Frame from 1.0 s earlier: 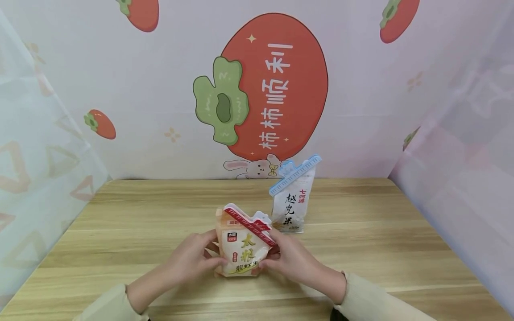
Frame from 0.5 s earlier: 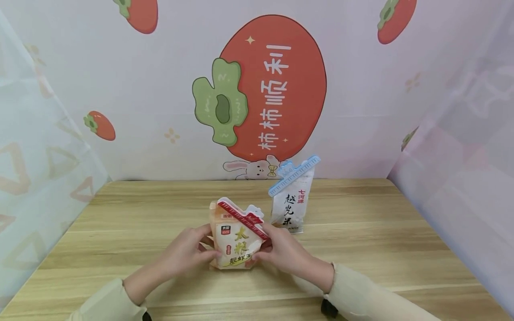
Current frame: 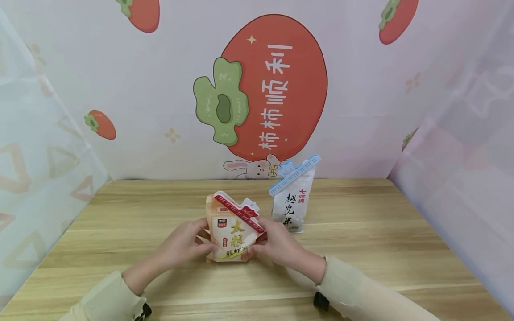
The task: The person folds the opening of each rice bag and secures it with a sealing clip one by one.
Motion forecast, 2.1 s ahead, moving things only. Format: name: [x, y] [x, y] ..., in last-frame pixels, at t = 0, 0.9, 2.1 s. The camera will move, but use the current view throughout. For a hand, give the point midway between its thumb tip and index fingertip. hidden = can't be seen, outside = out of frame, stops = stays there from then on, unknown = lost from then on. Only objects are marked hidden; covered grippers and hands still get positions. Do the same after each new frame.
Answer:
orange and cream rice bag with red clip: [232, 229] [226, 216] hidden
left hand: [218, 239] [212, 227] unknown
right hand: [248, 238] [242, 224] unknown

